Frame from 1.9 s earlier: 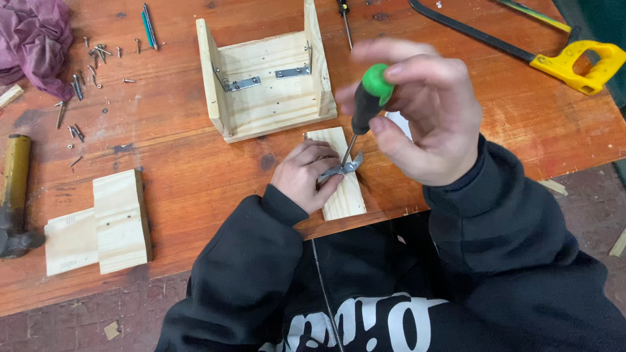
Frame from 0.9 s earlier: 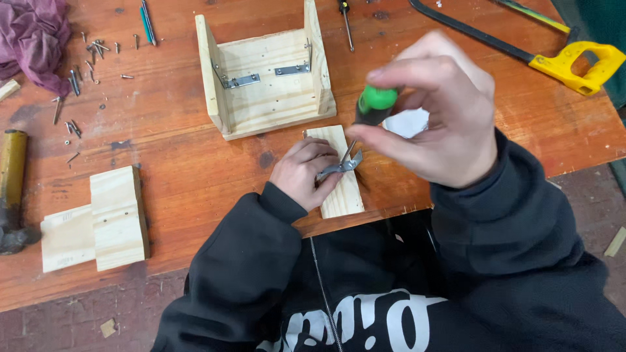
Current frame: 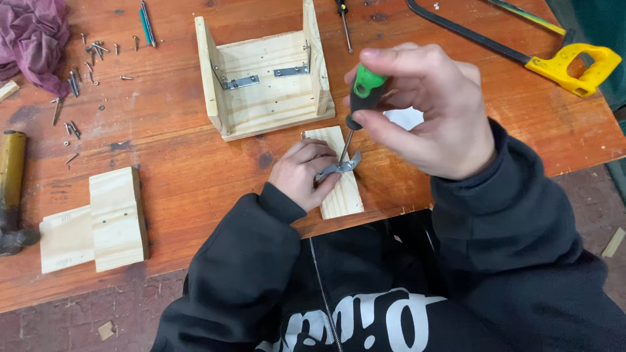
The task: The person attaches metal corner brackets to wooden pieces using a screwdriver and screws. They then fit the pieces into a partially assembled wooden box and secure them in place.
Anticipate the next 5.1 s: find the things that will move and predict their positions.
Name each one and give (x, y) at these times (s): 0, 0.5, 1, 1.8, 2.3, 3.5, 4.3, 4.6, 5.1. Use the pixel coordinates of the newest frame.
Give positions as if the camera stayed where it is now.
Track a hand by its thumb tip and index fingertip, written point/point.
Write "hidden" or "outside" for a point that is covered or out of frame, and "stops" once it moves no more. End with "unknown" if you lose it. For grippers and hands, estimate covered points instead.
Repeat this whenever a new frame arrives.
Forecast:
green and black screwdriver: (361, 106) (351, 109) (464, 93) (379, 151) (352, 100) stops
left hand: (339, 173)/(338, 163) (340, 173)/(337, 164) (339, 188)/(328, 152) (344, 193)/(334, 155) (345, 190)/(333, 153) (345, 190)/(333, 153) (340, 187)/(322, 157) stops
right hand: (354, 117)/(366, 61) (332, 116)/(346, 70) (443, 87)/(519, 67) (376, 168)/(392, 166) (409, 138)/(409, 137) (399, 131)/(396, 128) (317, 196)/(332, 171) (318, 196)/(330, 168) (318, 184)/(330, 165)

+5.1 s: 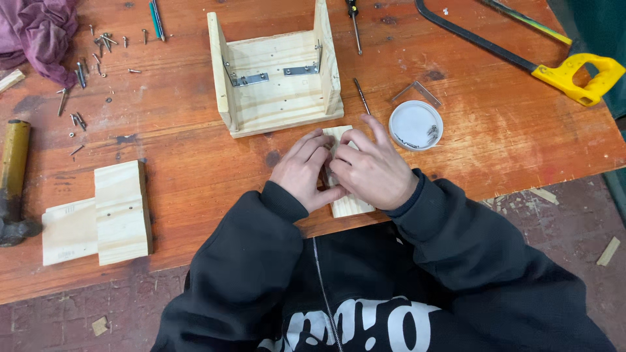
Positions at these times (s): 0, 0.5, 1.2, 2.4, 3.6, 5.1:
green and black screwdriver: (363, 100) (363, 100) (459, 120) (403, 115) (377, 103) (370, 111)
left hand: (347, 188)/(329, 161) (347, 183)/(328, 165) (336, 172)/(334, 166) (336, 171)/(334, 167) (337, 172)/(335, 167) (347, 192)/(338, 153)
right hand: (326, 183)/(339, 166) (390, 156)/(396, 153) (465, 125)/(486, 105) (400, 110)/(452, 63) (393, 97)/(418, 51) (371, 118)/(404, 74)

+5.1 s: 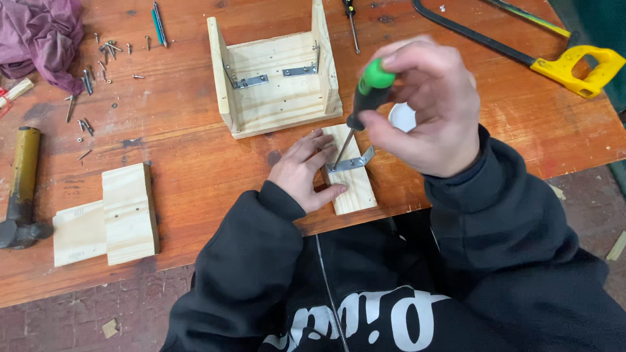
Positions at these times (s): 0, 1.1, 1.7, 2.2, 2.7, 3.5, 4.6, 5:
green and black screwdriver: (363, 106) (393, 116) (384, 102) (370, 99) (370, 113) (369, 109) (408, 115) (471, 144)
left hand: (345, 188)/(336, 149) (346, 188)/(337, 148) (346, 189)/(336, 148) (347, 189)/(337, 149) (346, 189)/(335, 149) (346, 188)/(335, 149) (345, 189)/(334, 148) (342, 176)/(333, 158)
right hand: (362, 111)/(391, 67) (355, 121)/(388, 72) (357, 115)/(394, 58) (355, 104)/(372, 48) (341, 106)/(371, 60) (351, 117)/(378, 58) (381, 106)/(429, 54) (437, 130)/(491, 129)

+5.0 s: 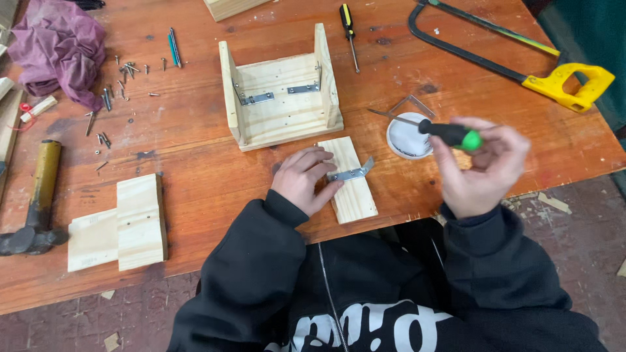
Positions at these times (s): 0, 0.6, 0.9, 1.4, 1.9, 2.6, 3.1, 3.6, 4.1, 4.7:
green and black screwdriver: (435, 129) (387, 152) (375, 162) stops
small wooden board with metal corner bracket: (347, 180) (342, 179) (341, 176) (340, 168) (337, 140) (326, 141) (328, 157) (343, 176) (363, 148) (373, 142)
small metal screw: (335, 177) hidden hidden hidden (331, 140) (328, 141) (333, 149) (353, 173) (377, 153) (389, 149)
left hand: (343, 183)/(334, 166) (336, 173)/(331, 172) (337, 172)/(331, 171) (337, 166)/(332, 162) (315, 154)/(319, 137) (320, 155)/(317, 149) (321, 158)/(318, 157) (332, 182)/(332, 174) (303, 145)/(307, 132) (314, 139)/(291, 117)
right hand: (431, 136)/(480, 134) (391, 170)/(403, 163) (393, 162)/(401, 160) (374, 165)/(367, 173) (376, 164)/(368, 166) (354, 181)/(347, 179) (373, 177)/(374, 159) (353, 181)/(349, 152) (373, 160)/(376, 134) (384, 147)/(390, 127)

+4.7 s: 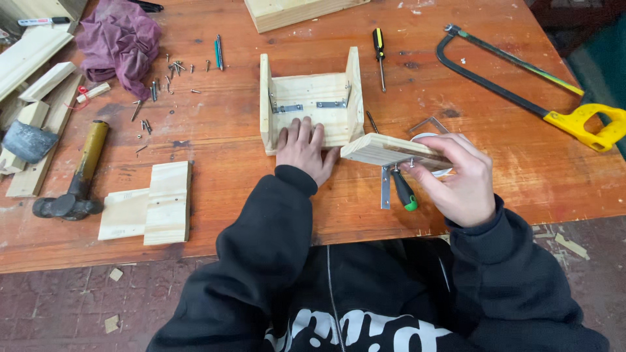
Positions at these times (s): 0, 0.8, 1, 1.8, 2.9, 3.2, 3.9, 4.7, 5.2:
small wooden board with metal corner bracket: (396, 153) (331, 102) (316, 91) (315, 127) stops
partially assembled wooden box: (310, 108) (319, 172) (319, 170) stops
small metal screw: (411, 161) (348, 108) (328, 93) (315, 126) stops
left hand: (338, 148)/(319, 125) (352, 219)/(325, 194) (352, 213)/(322, 189) (355, 219)/(326, 176) (355, 216)/(324, 175) (355, 216)/(324, 174) (357, 216)/(325, 174) (361, 219)/(332, 175) (360, 219)/(330, 174)
right hand: (405, 159)/(413, 142) (348, 111)/(353, 91) (330, 96)/(335, 80) (323, 125)/(323, 112) (320, 127)/(321, 116) (322, 127)/(322, 117) (344, 107)/(330, 87) (422, 169)/(416, 161) (419, 167)/(407, 164)

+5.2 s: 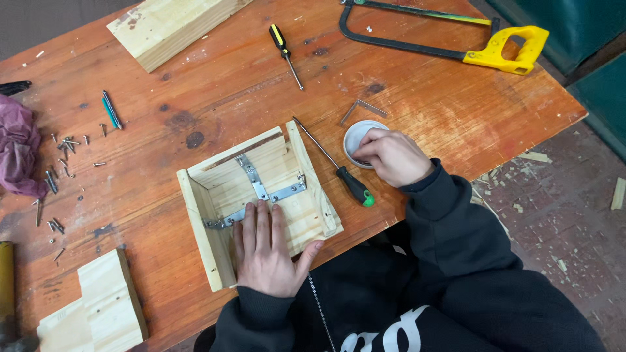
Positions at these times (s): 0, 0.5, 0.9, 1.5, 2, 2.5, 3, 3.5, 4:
right hand: (366, 155)/(353, 157) (361, 147)/(355, 150) (361, 145)/(358, 142) (257, 171)/(258, 172) (262, 171)/(270, 176) (260, 169)/(267, 168) (263, 169)/(265, 169) (257, 171)/(260, 173) (260, 175)/(263, 171)

